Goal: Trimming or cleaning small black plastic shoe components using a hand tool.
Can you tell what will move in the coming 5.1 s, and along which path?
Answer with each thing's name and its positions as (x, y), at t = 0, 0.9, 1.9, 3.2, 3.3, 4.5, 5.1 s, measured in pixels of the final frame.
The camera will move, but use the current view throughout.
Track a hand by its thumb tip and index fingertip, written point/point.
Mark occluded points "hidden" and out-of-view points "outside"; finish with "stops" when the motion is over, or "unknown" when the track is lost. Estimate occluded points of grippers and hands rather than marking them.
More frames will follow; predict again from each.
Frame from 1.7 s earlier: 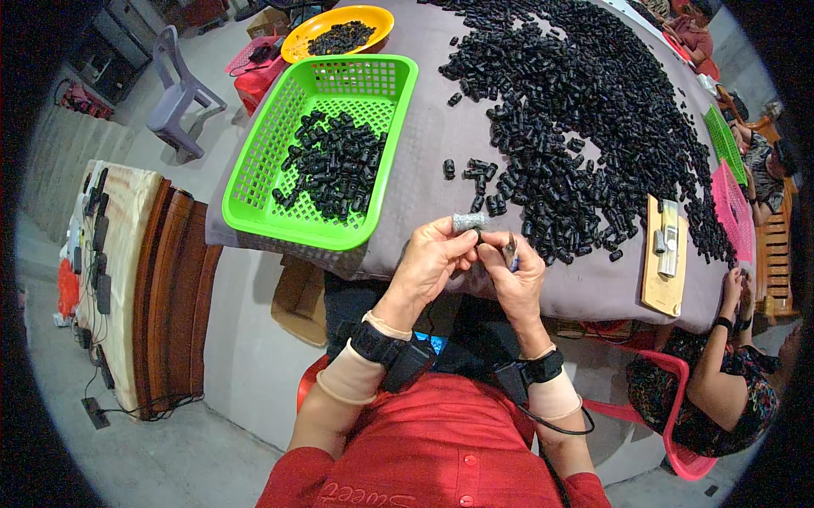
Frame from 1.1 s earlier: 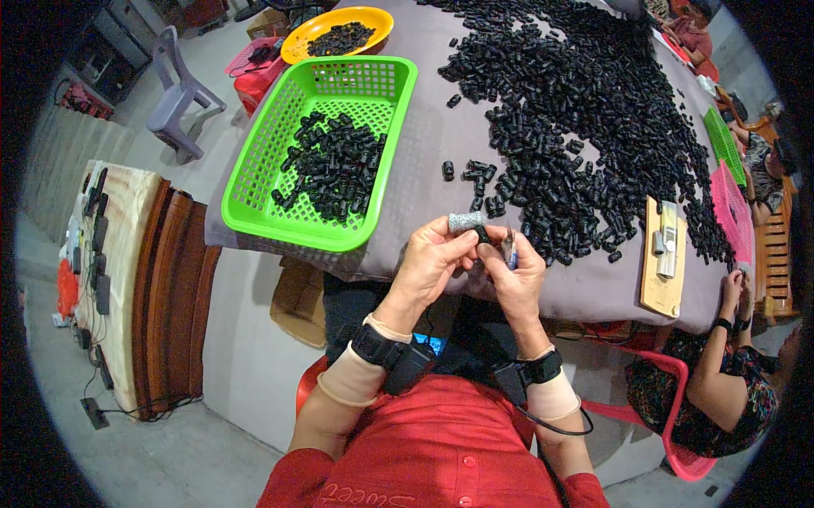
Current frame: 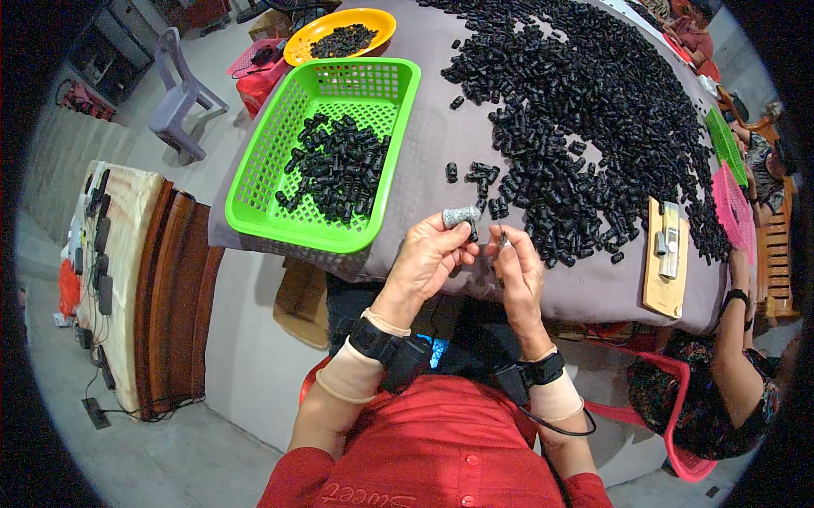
small blue-handled trimming knife: (504, 239) (472, 243) (467, 239) (467, 242) (467, 242) (497, 228) (514, 234)
left hand: (465, 225)/(471, 219) (456, 222)/(466, 217) (458, 227)/(466, 221) (459, 231)/(467, 223) (459, 231)/(466, 223) (356, 142)/(344, 117) (482, 219)/(478, 203)
right hand: (496, 251)/(493, 236) (482, 254)/(479, 234) (479, 252)/(475, 231) (477, 254)/(474, 234) (477, 254)/(474, 234) (497, 243)/(493, 231) (505, 240)/(502, 225)

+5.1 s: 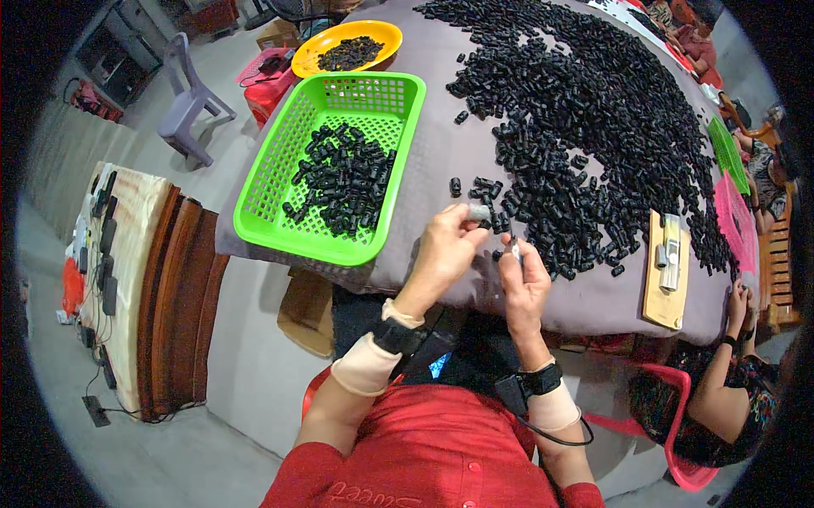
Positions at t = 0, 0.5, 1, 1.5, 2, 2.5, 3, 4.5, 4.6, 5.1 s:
small blue-handled trimming knife: (515, 248) (503, 268) (497, 269) (474, 252) (468, 250) (466, 251) (465, 252) (465, 254) (465, 254) (501, 240)
small black plastic component: (486, 222) (484, 249) (477, 246) (469, 241) (466, 241) (465, 241) (465, 242) (466, 244) (467, 244) (437, 215)
left hand: (484, 233)/(481, 217) (479, 247)/(484, 231) (472, 241)/(477, 231) (461, 241)/(471, 229) (457, 244)/(469, 231) (456, 245)/(468, 231) (458, 245)/(469, 233) (458, 244)/(469, 237) (458, 245)/(469, 238) (440, 232)/(434, 201)
right hand: (506, 254)/(504, 239) (485, 265)/(491, 237) (483, 267)/(485, 242) (484, 261)/(480, 243) (479, 261)/(477, 246) (478, 261)/(475, 246) (476, 261)/(475, 246) (477, 265)/(475, 249) (477, 263)/(476, 250) (511, 252)/(499, 240)

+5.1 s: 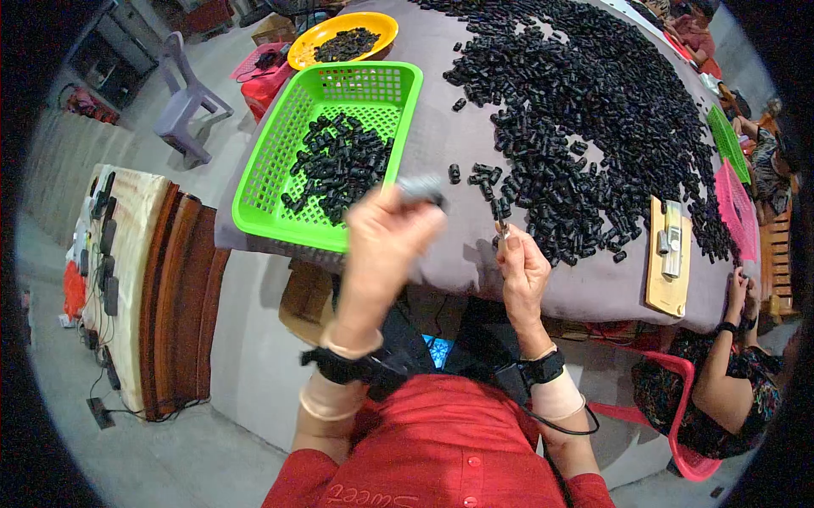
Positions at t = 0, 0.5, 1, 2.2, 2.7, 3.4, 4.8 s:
small blue-handled trimming knife: (501, 226) (529, 240) (528, 238) (519, 242) (518, 242) (517, 242) (471, 239)
small black plastic component: hidden (500, 241) (491, 244) (490, 243) (491, 246) (486, 241) (469, 227)
left hand: (440, 218)/(433, 186) (495, 243)/(497, 229) (484, 241)/(483, 234) (484, 243)/(489, 237) (489, 244)/(488, 235) (477, 236)/(485, 227) (459, 228)/(469, 216)
right hand: (512, 238)/(500, 227) (542, 231)/(517, 224) (510, 234)/(512, 226) (495, 241)/(498, 240) (495, 241)/(497, 241) (492, 244)/(495, 234) (480, 252)/(477, 231)

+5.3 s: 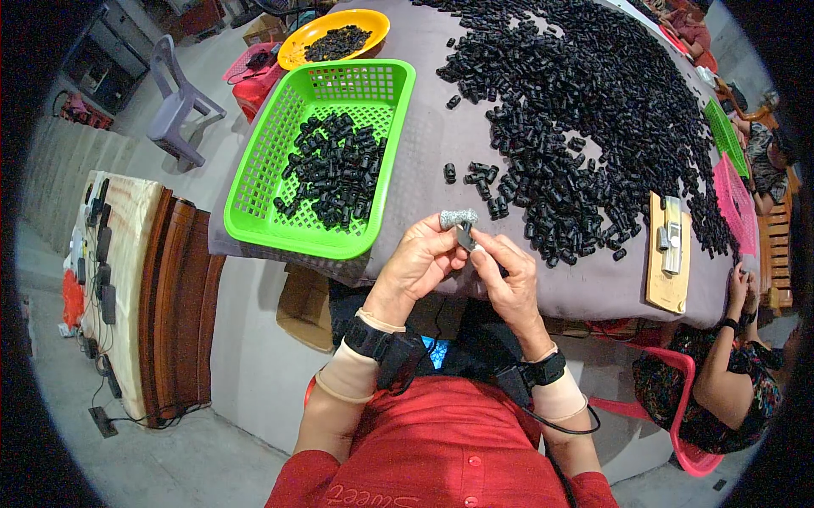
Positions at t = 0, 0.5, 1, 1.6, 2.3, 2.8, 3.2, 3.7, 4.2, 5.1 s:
small blue-handled trimming knife: (468, 241) (465, 240) (465, 241) (465, 239) (464, 237) (467, 243) (499, 241) (519, 230) (504, 238) (501, 233)
left hand: (457, 227)/(466, 218) (458, 227)/(465, 219) (458, 229)/(465, 221) (457, 232)/(465, 221) (459, 228)/(464, 221) (457, 229)/(465, 220) (469, 236)/(473, 225) stops
right hand: (477, 252)/(474, 232) (476, 254)/(473, 234) (476, 251)/(473, 234) (475, 251)/(474, 233) (474, 249)/(474, 234) (475, 252)/(476, 237) (478, 238)/(479, 233) (499, 227)/(499, 239) (480, 237)/(485, 240) (484, 240)/(485, 236)

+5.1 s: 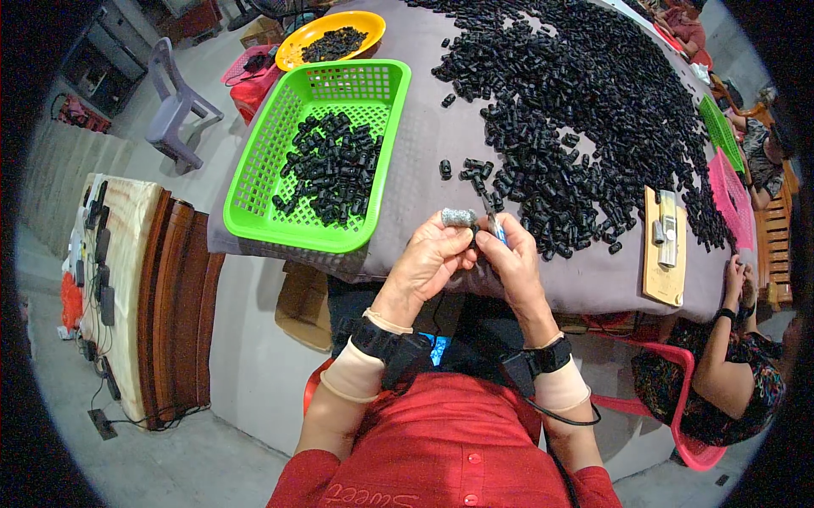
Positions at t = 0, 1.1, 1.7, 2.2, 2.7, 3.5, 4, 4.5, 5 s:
small blue-handled trimming knife: (496, 227) (496, 225) (509, 231) (501, 237) (502, 240) (485, 251) (471, 235) (458, 235) (456, 235)
small black plastic component: (445, 169) (445, 169) (445, 169) (442, 169) (471, 227) (464, 231) (459, 225) stops
left hand: (468, 232)/(472, 218) (473, 231)/(470, 218) (394, 179)/(387, 161) (447, 176)/(437, 162) (466, 229)/(473, 214) (459, 224)/(463, 214) (451, 221)/(458, 213) stops
right hand: (480, 234)/(481, 231) (483, 243)/(482, 230) (484, 240)/(485, 235) (482, 243)/(485, 238) (482, 240)/(482, 222) (469, 251)/(469, 223) (479, 243)/(475, 221) (470, 247)/(465, 228) (470, 245)/(465, 227)

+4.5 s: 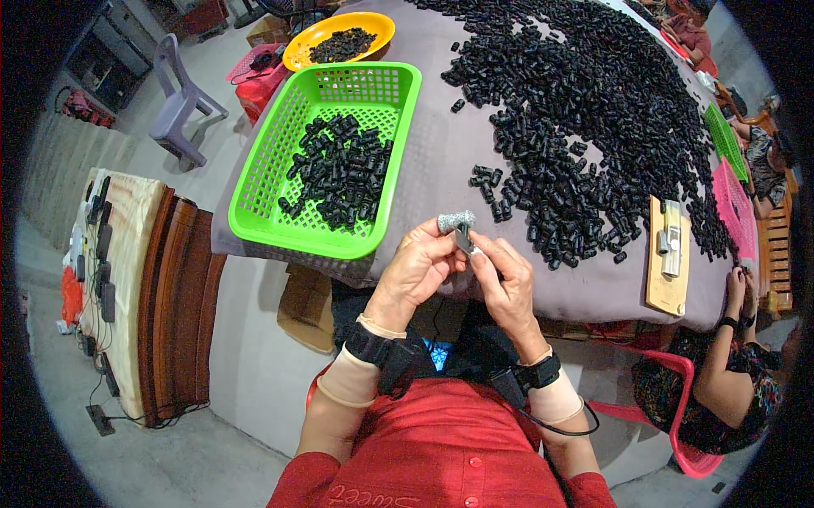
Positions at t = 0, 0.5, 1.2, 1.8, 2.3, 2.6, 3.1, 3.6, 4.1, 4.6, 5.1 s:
small blue-handled trimming knife: (467, 243) (465, 242) (464, 242) (464, 240) (463, 245) (462, 245) (462, 246) (486, 233) (510, 228) stops
small black plastic component: (463, 230) (462, 229) (461, 230) (463, 232) (462, 233) (462, 234) (462, 234) (467, 249) hidden hidden hidden
small black plastic component: (487, 193) (487, 193) (487, 193) (487, 193) (487, 193) (487, 193) (487, 193) (487, 193) (487, 193) (489, 194) (470, 230)
left hand: (453, 232)/(465, 222) (454, 231)/(465, 223) (455, 234)/(464, 224) (457, 237)/(466, 228) (453, 236)/(465, 227) (453, 237)/(465, 225) (454, 239)/(465, 224) (460, 247)/(469, 234) (431, 187)/(438, 168) (492, 190)/(476, 186) (466, 223)/(468, 212)

